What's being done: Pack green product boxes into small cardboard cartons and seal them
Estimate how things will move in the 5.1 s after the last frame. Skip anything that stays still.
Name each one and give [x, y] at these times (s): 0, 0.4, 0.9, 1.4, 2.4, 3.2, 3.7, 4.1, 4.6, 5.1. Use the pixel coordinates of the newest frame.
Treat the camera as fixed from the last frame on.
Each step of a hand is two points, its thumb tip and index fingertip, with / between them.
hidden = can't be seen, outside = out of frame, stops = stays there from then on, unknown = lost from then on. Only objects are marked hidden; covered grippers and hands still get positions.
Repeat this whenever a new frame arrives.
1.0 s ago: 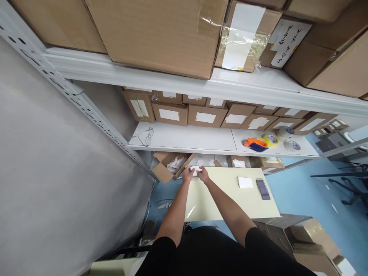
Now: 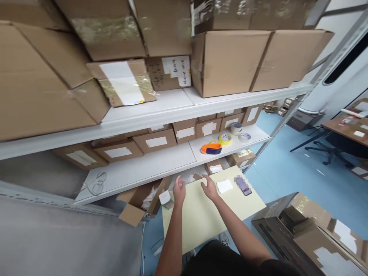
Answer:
orange and blue tape dispenser: [212, 148] [212, 148] [208, 148] [204, 174] hidden [246, 205] stops
left hand: [183, 180]/[180, 176] [206, 174]/[198, 169] [196, 188]/[188, 184] [183, 206]/[175, 198] [219, 221]/[213, 215] outside unknown
right hand: [202, 183]/[201, 175] [220, 155]/[217, 148] [213, 154]/[209, 148] [210, 182]/[208, 177] unknown

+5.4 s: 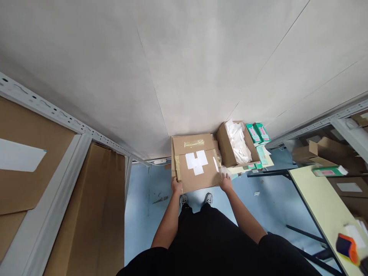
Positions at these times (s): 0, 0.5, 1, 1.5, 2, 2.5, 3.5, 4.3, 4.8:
small cardboard carton with white labels: [197, 163] [193, 164] [196, 159] [213, 156] [263, 171] [322, 201] [356, 192] outside outside
left hand: [183, 181]/[181, 177] [176, 178]/[176, 174] [179, 174]/[181, 168] [187, 172]/[189, 159] [239, 181]/[240, 162] [297, 192]/[296, 177] [345, 171]/[343, 168] outside unknown
right hand: [220, 182]/[221, 173] [212, 184]/[213, 174] [211, 174]/[214, 168] [235, 175]/[234, 167] [297, 204]/[294, 195] [362, 252]/[358, 243] outside [359, 215]/[367, 211] outside

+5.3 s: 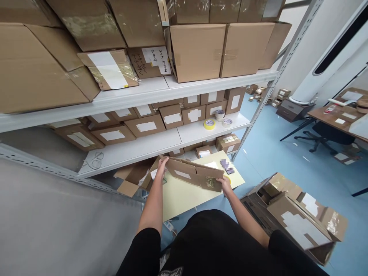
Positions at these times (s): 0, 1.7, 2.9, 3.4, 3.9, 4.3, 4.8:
small cardboard carton with white labels: [193, 173] [185, 185] [186, 186] [184, 185] [186, 185] stops
left hand: [168, 157]/[166, 158] [169, 199]/[163, 196] [173, 193]/[168, 185] [176, 194]/[168, 184] [179, 195]/[167, 188] [180, 199]/[167, 193] [178, 197]/[167, 190]
right hand: [216, 179]/[216, 179] [209, 177]/[205, 174] [203, 187]/[204, 178] [203, 188]/[204, 176] [222, 181]/[223, 180] [221, 186]/[221, 184] [228, 182]/[228, 184]

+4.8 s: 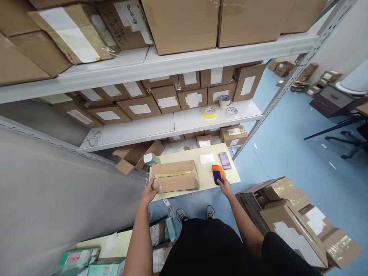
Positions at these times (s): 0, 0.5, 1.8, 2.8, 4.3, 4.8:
orange and blue tape dispenser: [218, 174] [216, 168] [185, 180] [176, 180] [167, 179] [166, 180]
left hand: [161, 186]/[153, 176] [161, 192]/[154, 181] [177, 181]/[177, 174] [160, 174]/[163, 173] [164, 184]/[162, 182] [162, 193]/[166, 174]
right hand: [218, 179]/[218, 181] [217, 176]/[216, 176] [188, 184]/[186, 182] [177, 183]/[177, 178] [164, 179]/[174, 177] [163, 180]/[174, 177]

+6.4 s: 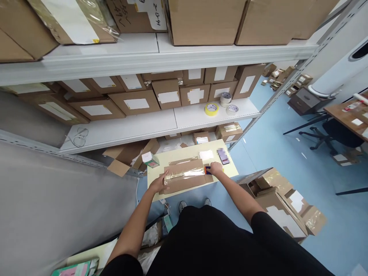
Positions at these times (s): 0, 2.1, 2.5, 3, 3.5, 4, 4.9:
orange and blue tape dispenser: [209, 169] [222, 171] stops
small cardboard carton with white labels: [184, 174] [179, 183] [176, 170] [175, 170] [178, 167] [178, 169] [181, 175]
left hand: [167, 189]/[168, 170] [155, 177]/[160, 176] [163, 176]/[162, 172] [163, 179]/[158, 171] [164, 179]/[153, 169] [166, 177]/[164, 170] [169, 192]/[168, 189]
right hand: [209, 170]/[213, 168] [199, 162]/[200, 165] [197, 171]/[194, 167] [196, 173]/[197, 169] [196, 174]/[201, 163] [192, 173]/[194, 167] [196, 178]/[196, 167]

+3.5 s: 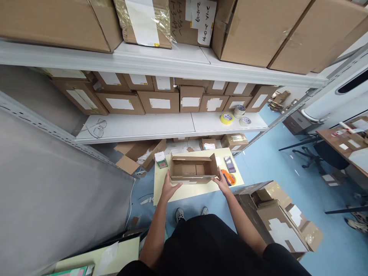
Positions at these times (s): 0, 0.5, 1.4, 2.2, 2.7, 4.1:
small cardboard carton with white labels: [194, 169] [191, 171] [192, 178] [203, 196] outside hidden
left hand: [179, 180]/[168, 168] [180, 178]/[176, 171] [180, 194]/[179, 190] [201, 229]/[203, 231] outside unknown
right hand: [212, 177]/[215, 167] [207, 176]/[207, 171] [207, 182]/[207, 171] [195, 179]/[192, 174] [172, 260]/[176, 250] outside

